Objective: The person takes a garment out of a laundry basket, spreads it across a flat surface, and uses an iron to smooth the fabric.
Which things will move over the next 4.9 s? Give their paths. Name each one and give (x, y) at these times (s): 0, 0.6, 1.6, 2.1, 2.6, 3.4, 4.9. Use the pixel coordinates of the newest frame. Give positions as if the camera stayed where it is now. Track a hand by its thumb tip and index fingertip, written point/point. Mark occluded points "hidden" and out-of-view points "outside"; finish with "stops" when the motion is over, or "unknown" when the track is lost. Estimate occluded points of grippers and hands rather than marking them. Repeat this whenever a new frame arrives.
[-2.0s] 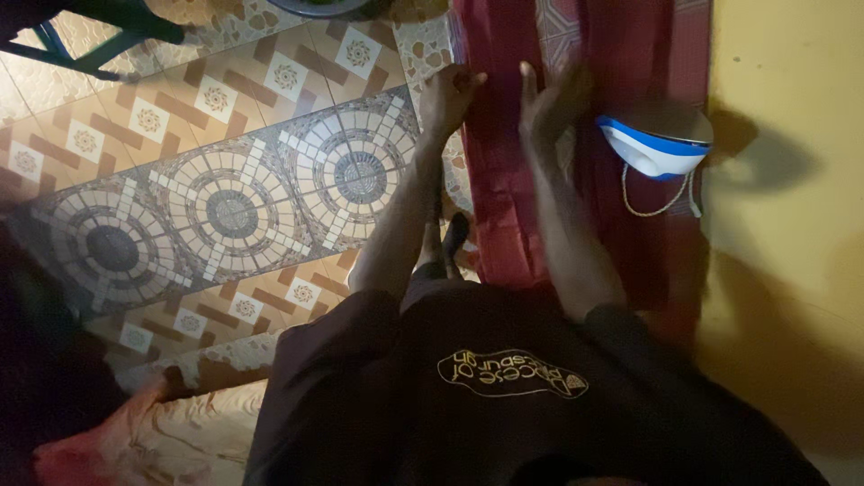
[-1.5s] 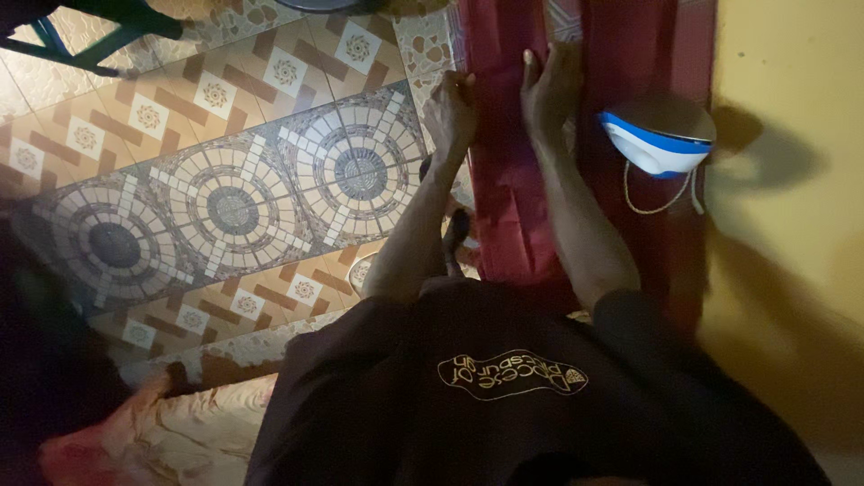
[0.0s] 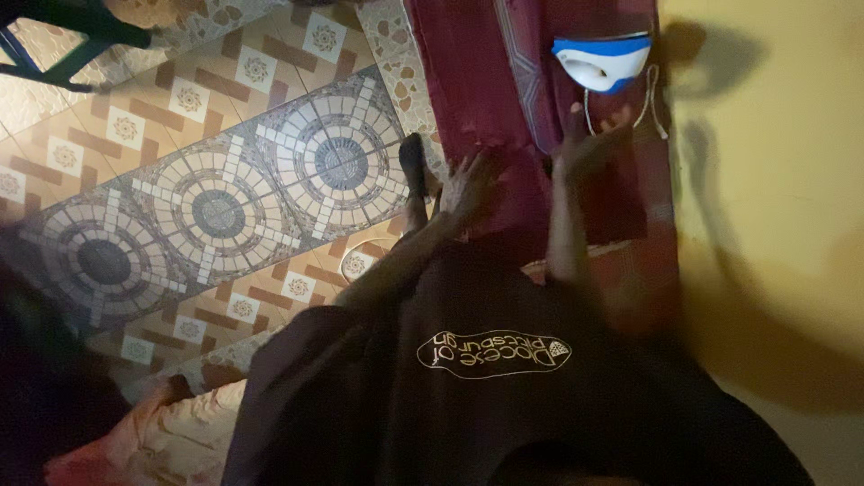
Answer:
blue and white iron: (602, 59) (584, 61) (462, 125) (461, 130) (461, 134) (449, 132) (440, 125)
left hand: (503, 187)/(501, 158) (485, 171)/(477, 135) (464, 77)/(455, 30) (461, 63)/(446, 20) unknown
right hand: (576, 104)/(621, 106) (581, 56)/(621, 44) (474, 97)/(491, 66) (478, 114)/(494, 90) (475, 123)/(488, 96) (466, 117)/(479, 88) (447, 111)/(456, 80)

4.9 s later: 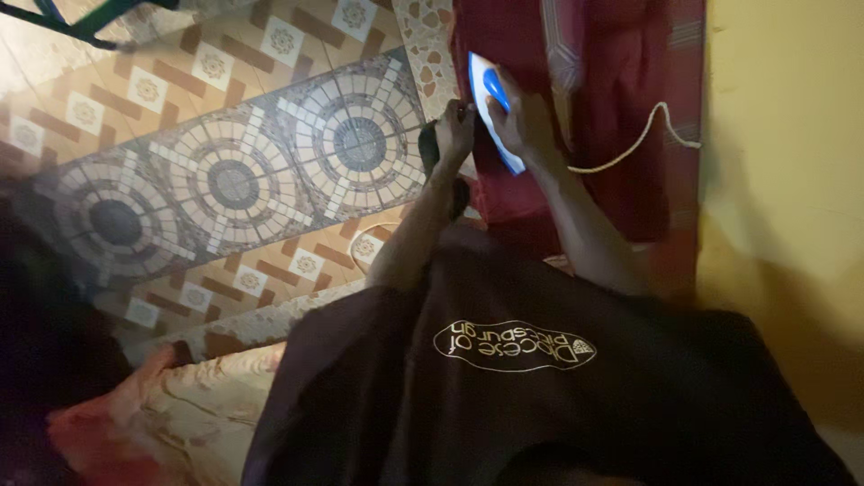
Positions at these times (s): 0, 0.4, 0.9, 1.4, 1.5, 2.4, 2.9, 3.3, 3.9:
blue and white iron: (497, 113) (494, 77) (516, 59) (515, 86) (508, 100) (509, 99) (526, 122) (518, 118) (572, 116)
maroon garment: (556, 149) (560, 135) (565, 130) (573, 129) (570, 136) (565, 148) (560, 163) (587, 142) (587, 142)
left hand: (474, 98)/(466, 99) (476, 106)/(468, 105) (473, 105)/(469, 102) (477, 101)/(466, 102) (477, 98)/(466, 100) (484, 124)/(480, 121) (491, 144)/(478, 136) (490, 118)/(463, 86) (526, 138)/(522, 85)
right hand: (488, 95)/(500, 61) (483, 60)/(495, 26) (508, 36)/(525, 5) (508, 62)/(524, 29) (503, 78)/(515, 46) (503, 75)/(518, 41) (519, 102)/(541, 71) (514, 100)/(530, 70) (569, 94)/(598, 66)

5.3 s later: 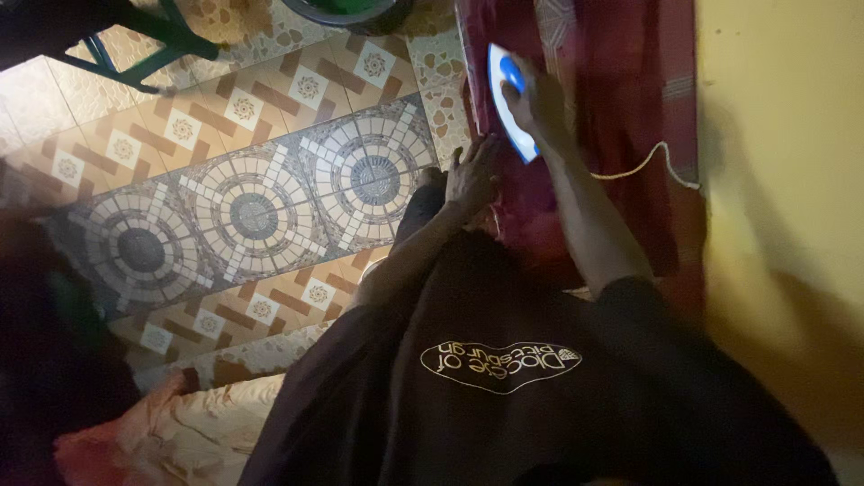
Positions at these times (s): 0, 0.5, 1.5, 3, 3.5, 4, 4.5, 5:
blue and white iron: (513, 103) (508, 88) (514, 60) (523, 54) (514, 93) (502, 91) (505, 78) (506, 62)
right hand: (502, 79)/(513, 49) (493, 66)/(505, 36) (504, 36)/(517, 10) (513, 32)/(529, 1) (498, 77)/(507, 47) (488, 75)/(495, 44) (493, 59)/(504, 28) (499, 38)/(517, 12)

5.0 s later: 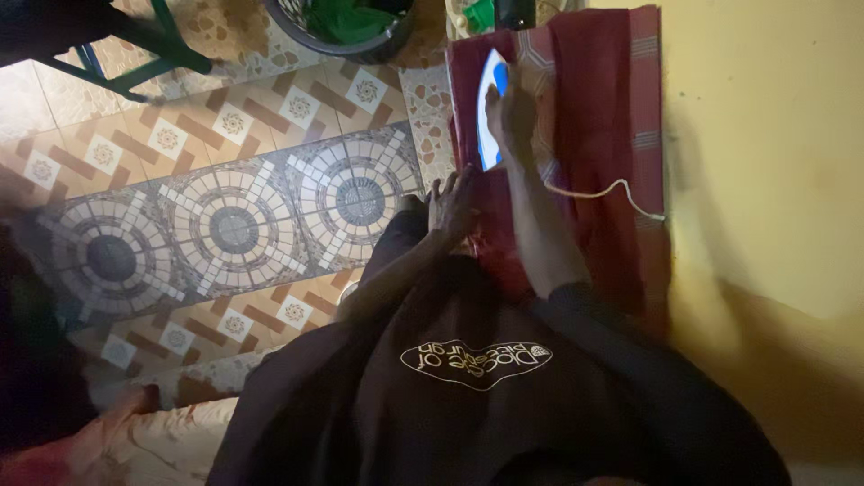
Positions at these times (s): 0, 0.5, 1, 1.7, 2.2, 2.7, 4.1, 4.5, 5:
blue and white iron: (495, 109) (498, 150) (514, 172) (504, 154) (498, 146) (499, 135) (506, 123) (495, 147) (492, 146)
left hand: (480, 217)/(473, 174) (477, 214)/(476, 172) (481, 216)/(475, 173) (474, 210)/(475, 176) (479, 192)/(476, 151) (469, 155)/(474, 124) (464, 155)/(468, 121) (470, 151)/(471, 118) (466, 152)/(467, 113)
right hand: (491, 87)/(509, 68) (491, 132)/(503, 105) (508, 153)/(523, 130) (494, 140)/(508, 116) (490, 130)/(503, 107) (494, 119)/(510, 96) (499, 104)/(516, 77) (487, 131)/(502, 106) (485, 131)/(501, 105)

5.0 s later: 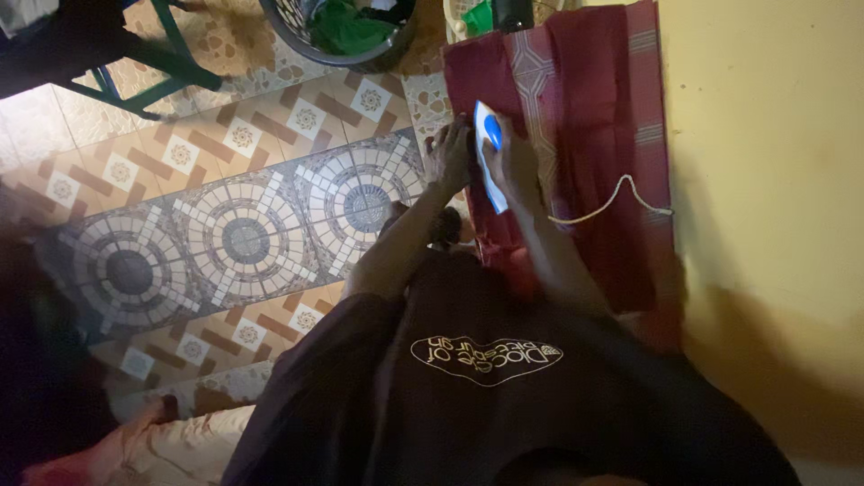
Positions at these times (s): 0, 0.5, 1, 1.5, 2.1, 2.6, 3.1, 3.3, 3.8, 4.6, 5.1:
blue and white iron: (493, 155) (500, 167) (497, 182) (496, 187) (504, 174) (490, 182) (493, 180) (489, 158) (508, 164) (507, 181) (506, 188)
left hand: (468, 162)/(466, 124) (463, 172)/(464, 123) (468, 159)/(467, 120) (472, 159)/(470, 118) (466, 141)/(467, 95) (468, 145)/(458, 110) (468, 171)/(460, 174) (468, 170)/(460, 171) (468, 169)/(461, 170) stops
right hand: (485, 141)/(499, 114) (494, 151)/(509, 127) (492, 165)/(508, 143) (491, 171)/(507, 149) (492, 154)/(507, 133) (481, 170)/(495, 149) (484, 167)/(497, 144) (482, 148)/(495, 124) (499, 157)/(517, 133) (501, 165)/(518, 143) (500, 172)/(514, 152)

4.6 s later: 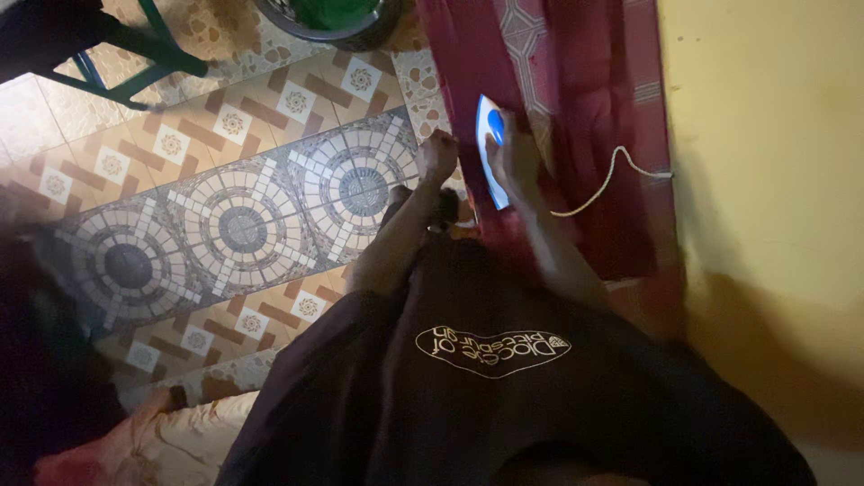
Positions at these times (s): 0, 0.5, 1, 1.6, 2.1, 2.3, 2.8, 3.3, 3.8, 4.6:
blue and white iron: (495, 150) (495, 158) (504, 152) (490, 151) (498, 157) (501, 149) (503, 151) (517, 148) (507, 149) (491, 143)
left hand: (455, 138)/(450, 140) (458, 138)/(452, 138) (459, 139)/(452, 140) (460, 135)/(453, 138) (454, 127)/(447, 131) (454, 125)/(449, 126) (464, 127)/(452, 130) (461, 127)/(452, 129) (456, 114)/(445, 113) (460, 151)/(451, 150)
right hand: (489, 133)/(504, 109) (488, 142)/(500, 119) (497, 133)/(516, 112) (482, 139)/(496, 114) (490, 142)/(503, 117) (490, 136)/(508, 112) (496, 140)/(513, 114) (504, 138)/(533, 113) (500, 135)/(523, 115) (483, 132)/(502, 121)

